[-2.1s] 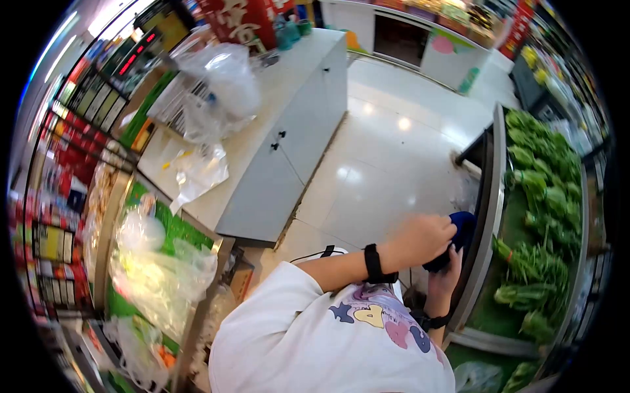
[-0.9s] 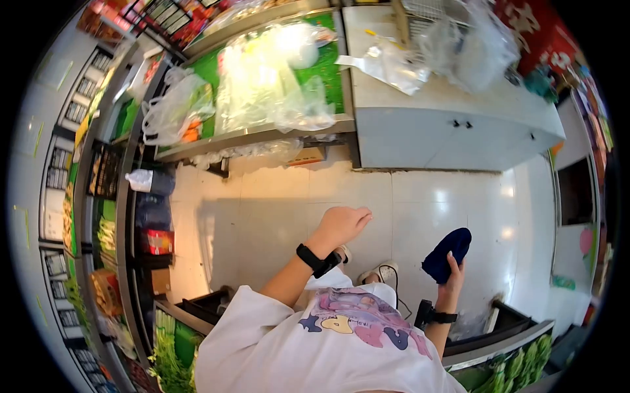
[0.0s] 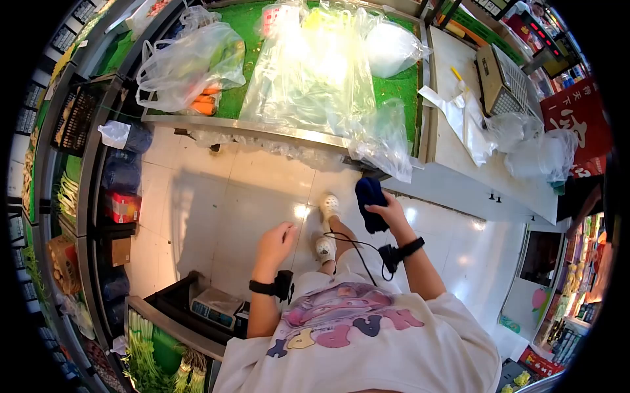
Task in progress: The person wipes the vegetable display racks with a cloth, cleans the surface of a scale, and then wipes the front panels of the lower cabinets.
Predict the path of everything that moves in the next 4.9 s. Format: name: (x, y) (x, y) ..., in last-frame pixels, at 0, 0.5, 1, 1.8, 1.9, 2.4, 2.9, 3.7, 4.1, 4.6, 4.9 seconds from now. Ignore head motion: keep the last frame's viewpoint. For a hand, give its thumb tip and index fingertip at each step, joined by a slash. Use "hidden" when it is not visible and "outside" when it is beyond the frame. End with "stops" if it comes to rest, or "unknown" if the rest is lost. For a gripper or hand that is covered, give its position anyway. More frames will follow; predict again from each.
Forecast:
dark blue cloth: (371, 202) (377, 101) (285, 122) (262, 131) (227, 126) (291, 125) (231, 115) (206, 117) (307, 128) (209, 111) (299, 120)
left hand: (295, 228)/(292, 227) (248, 169)/(246, 174) (230, 160)/(229, 165) (177, 133)/(178, 137) (174, 136)/(176, 139) (172, 138)/(174, 140) (166, 144)/(169, 146) (165, 138)/(167, 141) (165, 140)/(165, 144) (145, 145)/(142, 150) (103, 157)/(100, 162)
right hand: (368, 207)/(371, 193) (373, 107)/(382, 97) (298, 135)/(291, 119) (277, 138)/(267, 126) (239, 134)/(230, 121) (292, 140)/(298, 125) (237, 129)/(238, 114) (219, 126)/(211, 111) (299, 136)/(313, 130) (218, 122)/(216, 106) (294, 128)/(308, 120)

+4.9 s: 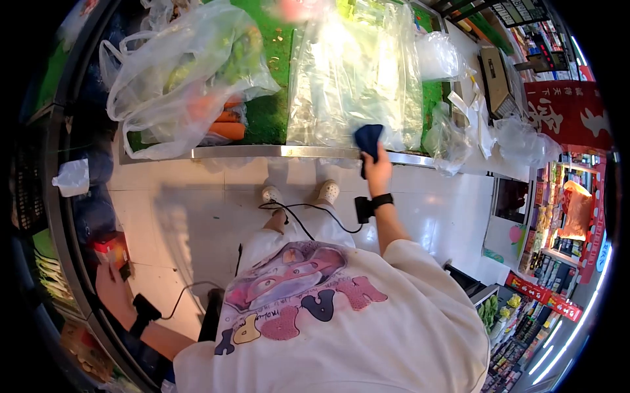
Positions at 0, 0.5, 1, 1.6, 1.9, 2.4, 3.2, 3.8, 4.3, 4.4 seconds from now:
dark blue cloth: (368, 142) (223, 143) (328, 145) (391, 145) (390, 145) (390, 144) (392, 146) (387, 146) stops
left hand: (111, 261)/(109, 268) (231, 259)/(225, 256) (264, 284)/(262, 272) (262, 279)/(257, 271) (266, 272)/(260, 267) (302, 268)/(294, 264) (360, 230)/(351, 226) (306, 247)/(311, 242) (228, 231)/(240, 227) (222, 228)/(234, 225)
right hand: (366, 152)/(378, 142) (242, 154)/(231, 139) (337, 164)/(340, 144) (389, 159)/(400, 146) unknown

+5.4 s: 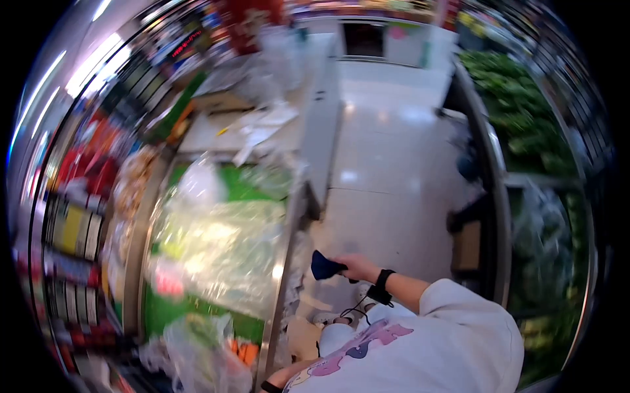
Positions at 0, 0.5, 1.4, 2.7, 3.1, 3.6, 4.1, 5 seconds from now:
dark blue cloth: (326, 266) (477, 284) (438, 176) (336, 69) (296, 67) (252, 45) (234, 50) (218, 81)
white wire rack: (227, 76) (227, 76) (227, 76) (228, 82) (226, 82) (211, 96) (206, 120) (209, 127)
left hand: (312, 351)/(317, 342) (334, 318)/(338, 312) (363, 213)/(360, 215) (234, 84)/(238, 88) (228, 84)/(233, 89) (215, 94)/(217, 96) (215, 127)/(216, 128) (219, 123)/(224, 124)
right hand: (341, 272)/(330, 259) (474, 292)/(484, 281) (441, 182)/(442, 171) (343, 71)/(337, 66) (307, 66)/(297, 63) (255, 45)/(253, 42) (237, 50)/(236, 47) (225, 78)/(217, 79)

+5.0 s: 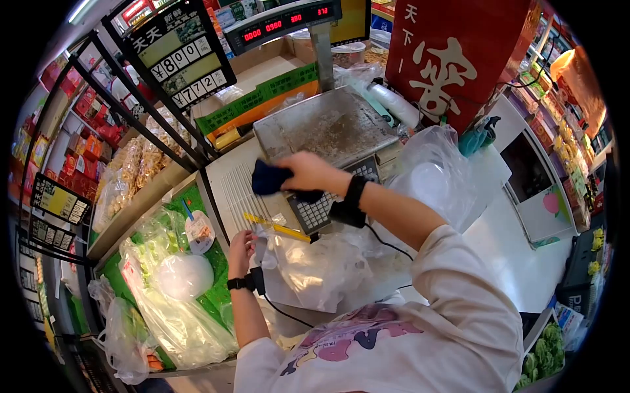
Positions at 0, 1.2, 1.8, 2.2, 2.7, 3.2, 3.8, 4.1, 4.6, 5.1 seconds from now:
dark blue cloth: (272, 178) (358, 98) (265, 144) (347, 84) (244, 132) (349, 82) (311, 55) (342, 51) (293, 69) (310, 43)
left hand: (241, 229)/(249, 232) (267, 212)/(273, 213) (256, 214)/(262, 216) (256, 215)/(262, 217) (250, 220)/(257, 221) (260, 214)/(265, 215) (254, 215)/(260, 217) (255, 215)/(262, 217) (251, 217)/(257, 220) (246, 218)/(253, 222)
right hand: (286, 185)/(278, 168) (368, 100)/(365, 96) (286, 141)/(270, 136) (355, 85)/(354, 83) (248, 129)/(247, 130) (355, 85)/(356, 81) (315, 71)/(315, 55) (334, 56)/(349, 48) (300, 78)/(301, 62) (321, 59)/(316, 42)

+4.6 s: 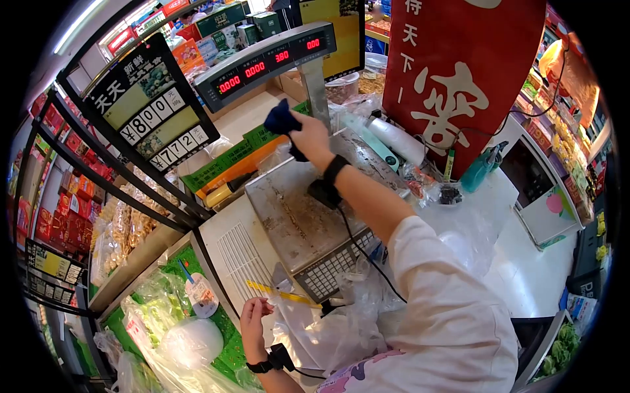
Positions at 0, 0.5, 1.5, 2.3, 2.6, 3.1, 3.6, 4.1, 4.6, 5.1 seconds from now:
dark blue cloth: (283, 121) (302, 86) (324, 111) outside (307, 9) (188, 64) (209, 52) (263, 33) (197, 66) (328, 16)
left hand: (257, 300)/(264, 300) (251, 300)/(259, 301) (243, 304)/(252, 304) (230, 333)/(240, 333) (225, 332)/(233, 332) (225, 331)/(234, 330) (229, 334)/(237, 332) (222, 343)/(231, 342) (226, 338)/(235, 337) (228, 336)/(236, 335)
right hand: (294, 132)/(292, 111) (316, 106)/(309, 85) (333, 127)/(333, 109) (344, 1)/outside (316, 18)/(313, 16) (206, 77)/(194, 73) (223, 45)/(198, 29) (267, 35)/(252, 21) (211, 63)/(190, 55) (332, 11)/(326, 4)

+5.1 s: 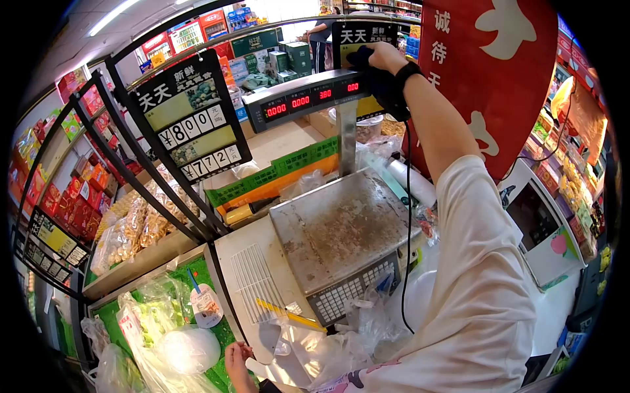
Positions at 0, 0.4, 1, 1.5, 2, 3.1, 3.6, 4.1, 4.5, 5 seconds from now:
dark blue cloth: (364, 61) (375, 93) (397, 100) (513, 22) hidden outside outside (489, 387) (503, 298) (506, 260)
left hand: (234, 346)/(242, 345) (239, 341)/(246, 342) (223, 362)/(232, 361) outside outside outside/(472, 387) (498, 392)/outside (455, 372)/(451, 370) (452, 358)/(457, 340) (464, 351)/(453, 338)
right hand: (368, 56)/(364, 49) (375, 85)/(372, 77) (403, 94)/(399, 92) (543, 77)/(535, 13) unknown

